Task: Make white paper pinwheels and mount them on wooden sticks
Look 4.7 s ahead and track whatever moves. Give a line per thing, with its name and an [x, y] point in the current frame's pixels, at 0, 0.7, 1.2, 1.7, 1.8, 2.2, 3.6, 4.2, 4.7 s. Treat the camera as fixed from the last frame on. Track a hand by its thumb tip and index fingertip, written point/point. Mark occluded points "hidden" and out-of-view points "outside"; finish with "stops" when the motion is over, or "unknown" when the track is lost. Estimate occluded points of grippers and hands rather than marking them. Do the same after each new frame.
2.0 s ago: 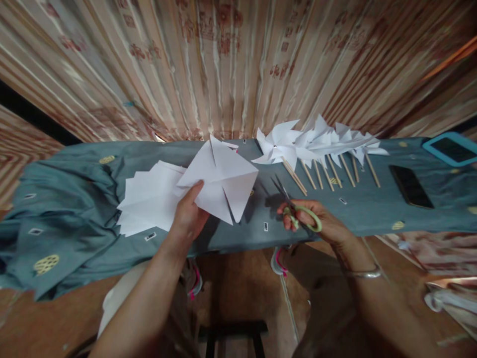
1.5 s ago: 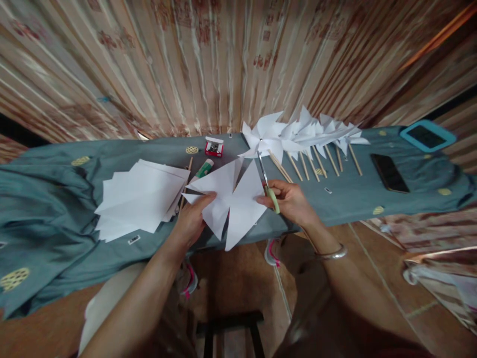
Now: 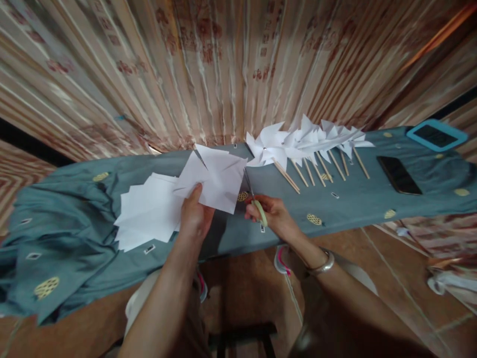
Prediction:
green-handled scissors: [254, 201] [247, 224] stops
right hand: [244, 209]/[245, 207] [243, 234]/[242, 235] [242, 232]/[241, 234] [242, 233]/[242, 235] [242, 233]/[242, 235] [242, 236]/[243, 236] [241, 239]/[243, 234] stops

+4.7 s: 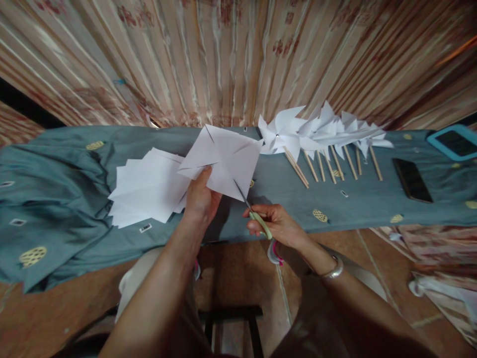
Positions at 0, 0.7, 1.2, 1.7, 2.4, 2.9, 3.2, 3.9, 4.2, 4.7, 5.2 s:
white paper square with diagonal cuts: [222, 161] [231, 164] [230, 164] [232, 165] [233, 165] [233, 165] [231, 165] [232, 164] [234, 164] stops
left hand: [211, 164]/[212, 156] [222, 170]/[222, 163] [223, 170]/[221, 162] [224, 172]/[223, 164] [229, 175]/[225, 162] [238, 179]/[231, 174] [239, 180]/[230, 179] [240, 181]/[231, 178] [240, 180]/[229, 173] [243, 182]/[232, 176] [243, 183]/[233, 178]
right hand: [246, 226]/[245, 220] [246, 220]/[245, 217] [244, 222]/[246, 216] [244, 219]/[245, 214] [246, 220]/[246, 214] [245, 220]/[247, 216] [245, 221]/[246, 214] [248, 216]/[247, 218] stops

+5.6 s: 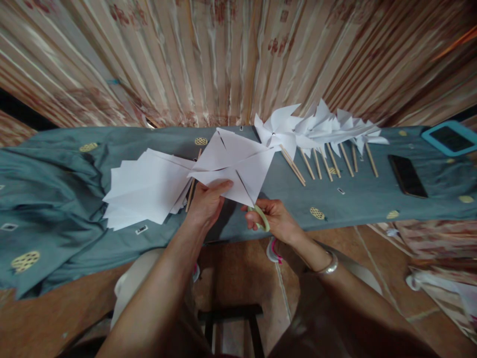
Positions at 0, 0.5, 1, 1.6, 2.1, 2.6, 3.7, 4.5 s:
white paper square with diagonal cuts: [232, 164] [232, 164] [217, 165] [226, 185] [220, 182] [230, 191] [232, 198] [232, 195]
green-handled scissors: [254, 206] [252, 209] [282, 198] [292, 189] stops
green and white glue stick: hidden hidden hidden [213, 163] [213, 163] [213, 163] [220, 153] [202, 165]
white glue stick cap: hidden hidden hidden hidden hidden [216, 155] [227, 146] [186, 157]
left hand: [239, 183]/[229, 173] [239, 181]/[228, 170] [226, 183]/[214, 173] [231, 194]/[223, 188] [223, 196]/[218, 194] [217, 199]/[211, 188] [215, 167]/[217, 158] [206, 166]/[208, 162]
right hand: [243, 217]/[246, 215] [242, 223]/[243, 217] [276, 211]/[279, 197] [291, 194]/[288, 184] [235, 222]/[231, 193] [249, 216]/[242, 215] [248, 192]/[240, 191] [223, 181]/[217, 188]

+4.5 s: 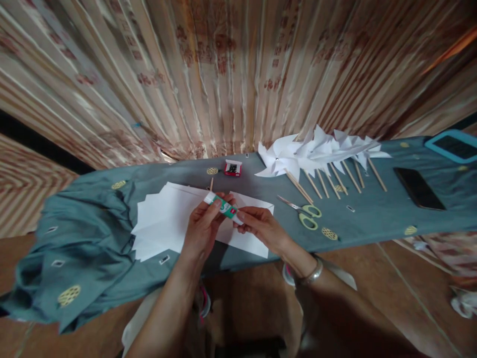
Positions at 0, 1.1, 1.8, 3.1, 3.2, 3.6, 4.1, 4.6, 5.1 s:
green and white glue stick: [225, 208] [240, 211] [238, 230] [233, 216] stops
white glue stick cap: [210, 199] [236, 196] [192, 193] hidden hidden hidden hidden hidden hidden
left hand: [224, 201]/[224, 196] [245, 212]/[246, 203] [198, 186]/[202, 188] [238, 216]/[238, 207] [237, 214]/[237, 208] [239, 207]/[236, 205] [241, 205]/[239, 205] [242, 204]/[241, 203] [242, 205]/[243, 202]
right hand: [239, 213]/[233, 217] [243, 215]/[237, 213] [241, 236]/[234, 243] [250, 226]/[244, 222] stops

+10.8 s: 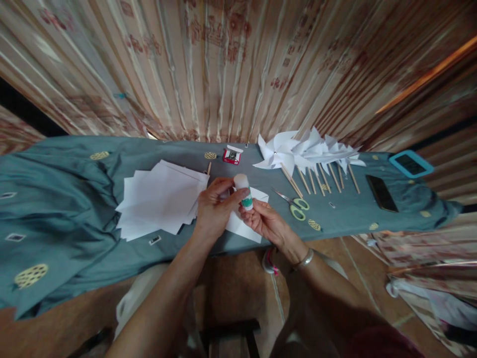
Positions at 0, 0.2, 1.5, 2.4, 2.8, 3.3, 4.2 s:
left hand: [247, 191]/[245, 188] [244, 190]/[244, 190] [244, 184]/[239, 188] [250, 183]/[243, 179] [249, 184]/[244, 179] [250, 183]/[245, 179] [255, 195]/[250, 190]
right hand: [253, 201]/[245, 203] [252, 201]/[244, 205] [251, 205]/[244, 209] [253, 202]/[245, 208] [257, 203]/[246, 206] [252, 201]/[246, 207] [263, 202]/[254, 199]

